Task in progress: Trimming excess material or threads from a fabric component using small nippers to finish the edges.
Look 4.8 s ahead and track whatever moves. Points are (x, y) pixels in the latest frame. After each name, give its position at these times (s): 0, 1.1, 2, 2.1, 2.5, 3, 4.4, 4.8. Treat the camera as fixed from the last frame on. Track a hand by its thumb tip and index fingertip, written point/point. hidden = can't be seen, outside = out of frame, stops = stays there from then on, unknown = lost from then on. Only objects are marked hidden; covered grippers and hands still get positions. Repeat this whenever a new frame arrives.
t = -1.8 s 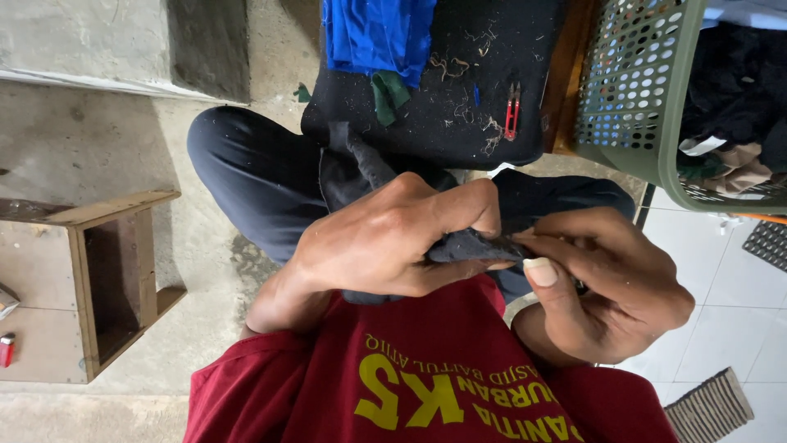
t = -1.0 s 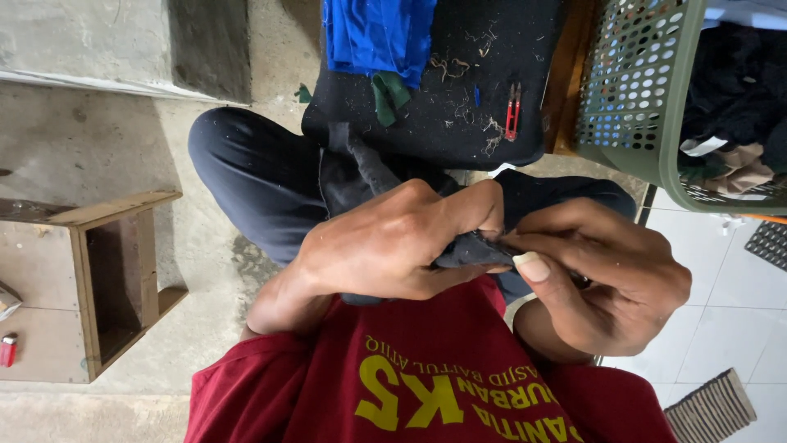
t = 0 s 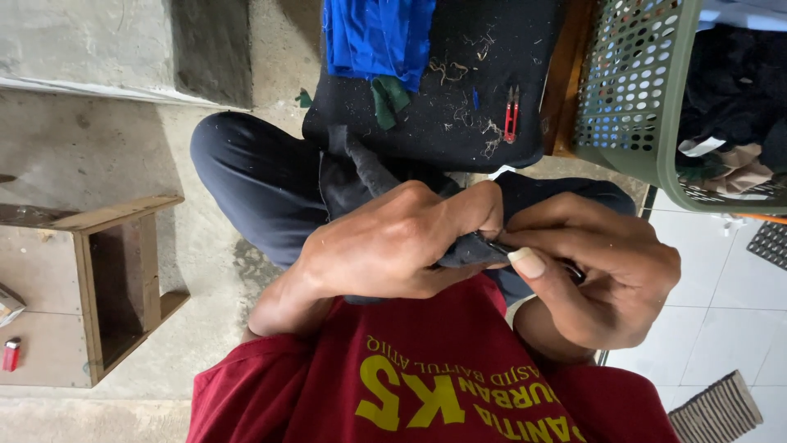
dark grey fabric piece: (465, 251) (441, 223) (438, 231) (437, 231) (439, 233) (443, 233) (447, 236) (449, 237)
black metal thread nippers: (559, 265) (582, 239) (528, 243) (527, 245) (527, 249) (529, 251) (526, 253) (533, 255)
left hand: (496, 258)/(484, 240) (488, 238)/(443, 210) (508, 256)/(424, 225) (509, 261)/(424, 225) (508, 264)/(427, 227) (510, 264)/(425, 228) (511, 268)/(431, 229) (512, 267)/(433, 233)
right hand: (519, 252)/(510, 232) (524, 224)/(540, 224) (545, 264)/(540, 221) (545, 265)/(535, 224) (544, 260)/(535, 234) (544, 263)/(534, 236) (537, 261)/(531, 235) (544, 266)/(530, 230)

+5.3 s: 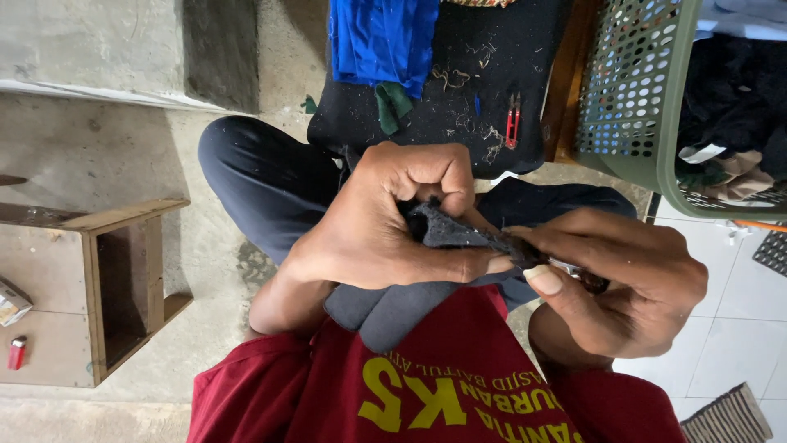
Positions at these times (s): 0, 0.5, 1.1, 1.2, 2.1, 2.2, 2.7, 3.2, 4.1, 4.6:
black metal thread nippers: (563, 267) (578, 278) (581, 277) (581, 278) (581, 277) (573, 272) (577, 278) (570, 266) (570, 274) (565, 270)
left hand: (509, 264)/(435, 228) (513, 267)/(432, 229) (514, 268)/(442, 234) (515, 271)/(444, 237) (516, 272)/(447, 236) (514, 265)/(444, 232) (513, 266)/(447, 233) (514, 265)/(444, 232) (510, 266)/(450, 233) (510, 264)/(453, 237)
right hand: (534, 268)/(526, 230) (532, 258)/(528, 236) (524, 255)/(516, 232) (527, 254)/(519, 233) (525, 254)/(515, 233) (526, 265)/(520, 237) (521, 255)/(512, 229) (529, 262)/(526, 219) (517, 251)/(512, 219) (515, 259)/(511, 225)

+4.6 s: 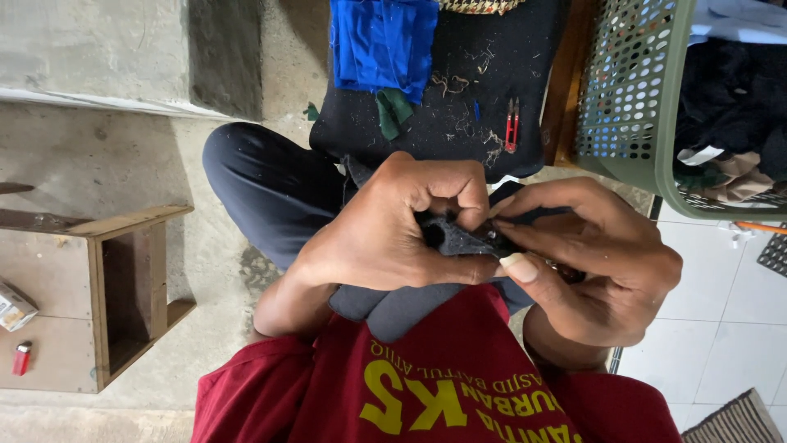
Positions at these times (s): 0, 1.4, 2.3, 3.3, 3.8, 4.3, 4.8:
dark grey fabric piece: (456, 240) (460, 243) (462, 238) (454, 239) (458, 206) (458, 213) (457, 214)
black metal thread nippers: (559, 268) (562, 270) (564, 223) (601, 201) (598, 213) (588, 238) (579, 241)
left hand: (506, 263)/(449, 236) (510, 266)/(455, 238) (512, 261)/(457, 233) (468, 209)/(496, 187) (504, 217)/(437, 207) (512, 232)/(447, 214) (510, 234)/(443, 217)
right hand: (511, 258)/(507, 225) (512, 261)/(502, 229) (506, 249)/(531, 151) (550, 201)/(552, 217) (600, 235)/(583, 203) (564, 217)/(575, 190) (549, 222)/(566, 196)

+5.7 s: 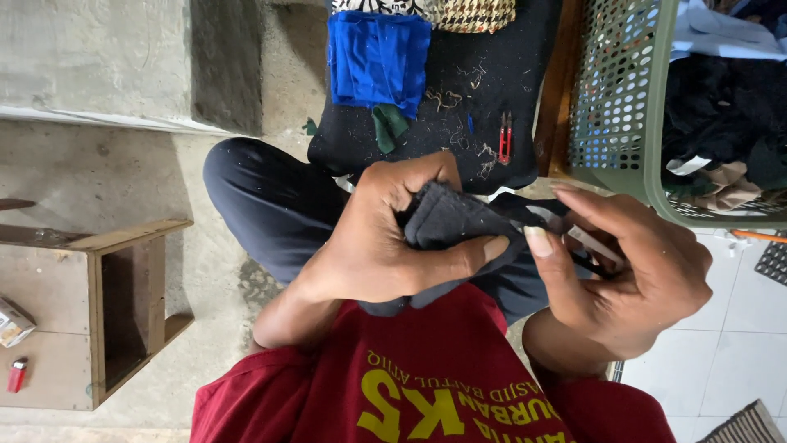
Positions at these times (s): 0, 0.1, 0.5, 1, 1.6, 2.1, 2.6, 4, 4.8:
black metal thread nippers: (578, 240) (575, 239) (614, 261) (580, 266) (576, 259) (623, 221) (598, 248) (574, 254) (574, 257)
left hand: (502, 245)/(437, 229) (501, 249)/(439, 233) (493, 231)/(440, 225) (489, 226)/(439, 231) (505, 245)/(449, 228) (494, 235)/(435, 217) (500, 236)/(438, 210) (506, 254)/(458, 224) (513, 260)/(462, 223)
right hand: (540, 231)/(572, 190) (535, 227)/(566, 187) (557, 290)/(616, 208) (524, 239)/(548, 213) (527, 217)/(543, 218) (579, 181)/(583, 209) (531, 229)/(543, 214) (516, 213)/(532, 213) (517, 217)/(525, 210)

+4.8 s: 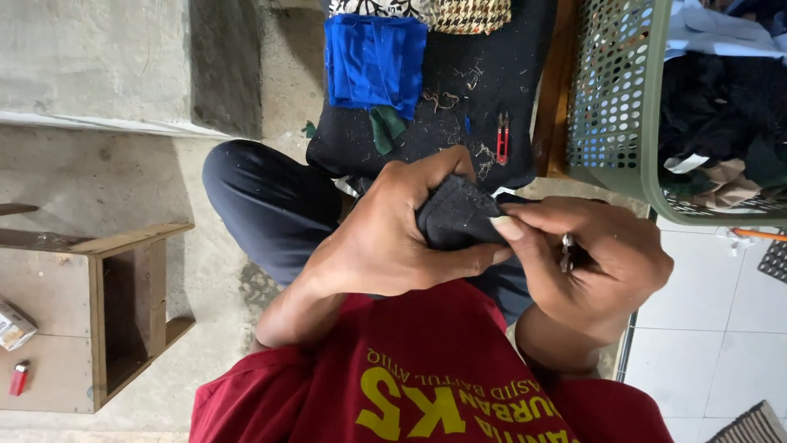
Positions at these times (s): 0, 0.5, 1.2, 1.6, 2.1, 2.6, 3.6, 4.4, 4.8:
black metal thread nippers: (568, 252) (604, 242) (590, 242) (653, 190) (557, 252) (602, 228) (590, 230) (559, 230) (558, 243)
left hand: (507, 256)/(455, 219) (504, 252)/(449, 215) (503, 255)/(459, 219) (500, 252)/(447, 217) (496, 250)/(471, 220) (508, 257)/(471, 218) (509, 257)/(470, 213) stops
right hand: (511, 214)/(519, 207) (561, 205)/(552, 216) (518, 226)/(525, 219) (601, 149)/(592, 180) (494, 203)/(508, 198) (558, 184)/(565, 181) (554, 189)/(566, 197) (536, 210)/(542, 190) (529, 229)/(536, 197)

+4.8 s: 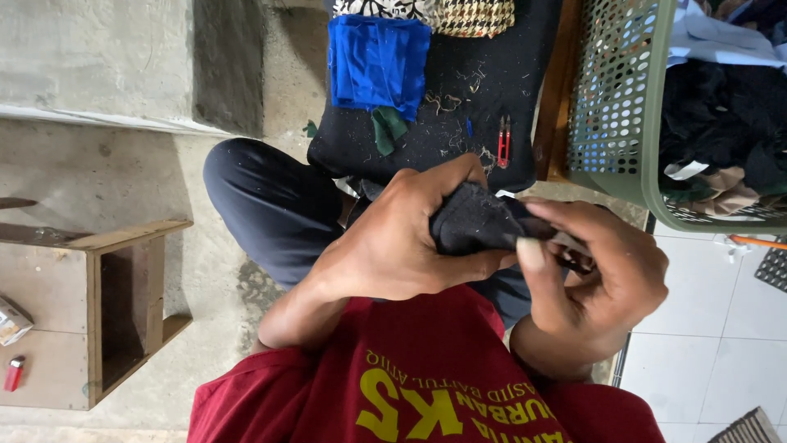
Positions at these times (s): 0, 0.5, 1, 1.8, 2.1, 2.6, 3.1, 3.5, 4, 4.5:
dark grey fabric piece: (471, 224) (468, 229) (466, 226) (454, 253) (455, 247) (444, 240) (461, 247) (461, 245) (456, 253) (452, 268)
black metal thread nippers: (561, 249) (562, 265) (529, 266) (573, 245) (578, 233) (620, 228) (593, 256) (580, 279) (568, 270) (564, 267)
left hand: (505, 261)/(468, 219) (505, 256)/(496, 224) (493, 256)/(476, 225) (500, 230)/(483, 237) (494, 214)/(480, 220) (485, 209)/(477, 211) (494, 214)/(507, 201) (497, 217)/(509, 208) (491, 229)/(499, 221) (487, 225)/(491, 251)
right hand: (532, 234)/(539, 202) (503, 233)/(515, 217) (505, 217)/(508, 210) (536, 204)/(540, 213) (537, 192)/(545, 200) (570, 184)/(572, 208) (544, 214)/(558, 200) (531, 226)/(553, 213) (535, 213)/(548, 217) (497, 232)/(518, 212)

